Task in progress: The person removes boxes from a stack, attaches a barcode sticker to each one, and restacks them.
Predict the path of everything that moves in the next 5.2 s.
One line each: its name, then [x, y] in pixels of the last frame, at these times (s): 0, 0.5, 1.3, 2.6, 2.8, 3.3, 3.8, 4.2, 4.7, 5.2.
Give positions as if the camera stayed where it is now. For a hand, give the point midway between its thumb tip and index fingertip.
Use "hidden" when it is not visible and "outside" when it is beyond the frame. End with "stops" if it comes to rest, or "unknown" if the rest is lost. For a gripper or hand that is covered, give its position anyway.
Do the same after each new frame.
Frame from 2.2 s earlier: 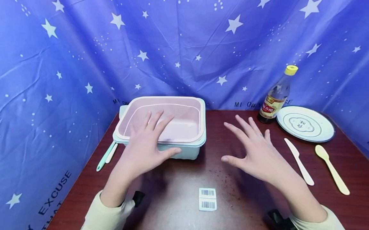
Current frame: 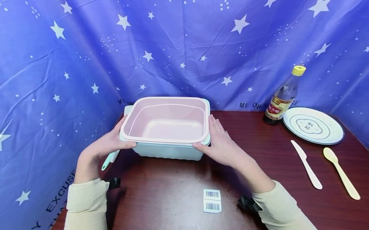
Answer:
pink plastic tub: [167, 121] [167, 121] [164, 112] [189, 97] [205, 97] [242, 101] [271, 103] [282, 107] [268, 109] [260, 113]
left hand: [134, 128] [134, 127] [129, 119] [141, 113] [156, 111] [190, 110] [215, 109] [225, 114] [218, 114] [215, 115]
right hand: [204, 129] [204, 128] [205, 119] [244, 117] [259, 119] [294, 121] [327, 120] [338, 121] [320, 122] [309, 121]

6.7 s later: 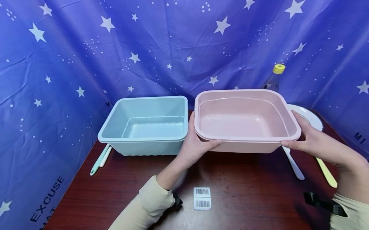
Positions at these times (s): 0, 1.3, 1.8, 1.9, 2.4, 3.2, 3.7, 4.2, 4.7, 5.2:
pink plastic tub: [245, 120] [236, 129] stops
white barcode sticker: [202, 192] [202, 192] [202, 192] [202, 192] [202, 192] [197, 175] [198, 180] [201, 182] [200, 177] [203, 178]
white barcode sticker: [202, 204] [202, 204] [202, 204] [202, 204] [202, 204] [197, 184] [199, 188] [200, 191] [199, 188] [196, 188]
pale blue sticker backing sheet: [202, 198] [202, 198] [202, 198] [202, 198] [202, 198] [197, 180] [199, 185] [200, 188] [199, 182] [196, 182]
left hand: [213, 124] [209, 138] [200, 165] [198, 167] [195, 184] [195, 180] [200, 180] [203, 182] [200, 178] [194, 178]
right hand: [288, 124] [276, 133] [275, 125] [259, 137] [215, 182] [204, 181] [202, 181] [203, 183] [205, 182] [211, 181]

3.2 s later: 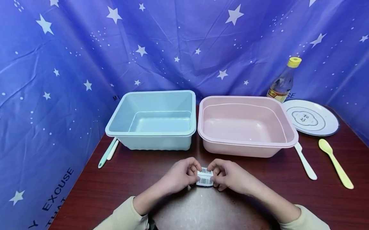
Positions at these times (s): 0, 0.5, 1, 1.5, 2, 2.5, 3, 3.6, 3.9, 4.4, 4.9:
white barcode sticker: [205, 172] [206, 177] [208, 180] [207, 174] [210, 175] [215, 174] [210, 186] [215, 185] [212, 170] [218, 164] [224, 157]
white barcode sticker: [205, 181] [207, 186] [208, 189] [206, 185] [203, 185] [199, 187] stops
pale blue sticker backing sheet: [205, 177] [206, 182] [208, 186] [207, 180] [204, 179] [200, 179] [203, 182] stops
left hand: [202, 178] [207, 178] [210, 180] [207, 176] [201, 175] [195, 177] [209, 177] [212, 183] [207, 172] [213, 165] [219, 157]
right hand: [212, 178] [209, 178] [210, 181] [213, 179] [218, 179] [228, 173] [221, 184] [216, 187] [220, 171] [229, 167] [235, 160]

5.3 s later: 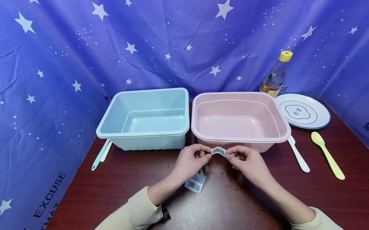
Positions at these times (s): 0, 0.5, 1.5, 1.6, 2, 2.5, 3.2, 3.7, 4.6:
left hand: [214, 155] [216, 156] [221, 158] [221, 158] [220, 158] [218, 155] [218, 156] [207, 159] [192, 171]
right hand: [229, 156] [228, 155] [228, 154] [228, 154] [234, 157] [225, 156] [224, 157] [216, 171] [207, 176]

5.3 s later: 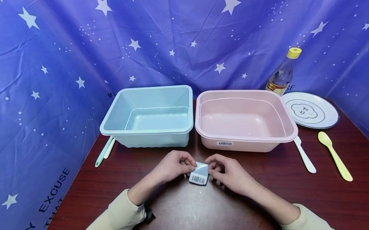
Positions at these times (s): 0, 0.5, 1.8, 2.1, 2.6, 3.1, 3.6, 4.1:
white barcode sticker: [198, 179] [202, 175] [205, 179] [206, 178] [205, 178] [201, 171] [201, 177] [202, 172]
left hand: [198, 169] [201, 165] [205, 168] [206, 167] [204, 166] [202, 164] [195, 160] [193, 166]
right hand: [210, 170] [208, 174] [205, 179] [206, 179] [205, 177] [207, 178] [207, 179] [208, 176]

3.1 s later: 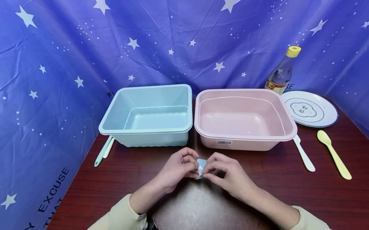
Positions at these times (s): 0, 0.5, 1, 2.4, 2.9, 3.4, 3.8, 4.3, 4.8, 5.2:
white barcode sticker: [201, 171] [200, 176] [201, 171] [205, 171] [202, 157] [196, 156] [183, 152] [168, 146] [160, 141] [160, 139]
pale blue sticker backing sheet: [201, 167] [198, 165] [193, 171] [192, 179] stops
left hand: [202, 163] [195, 159] [192, 165] [202, 167] [197, 155] [191, 157] [179, 156] [165, 153] [158, 149] [158, 148]
right hand: [206, 177] [206, 179] [208, 175] [211, 164] [213, 163] [207, 158] [192, 155] [180, 154] [170, 151] [171, 150]

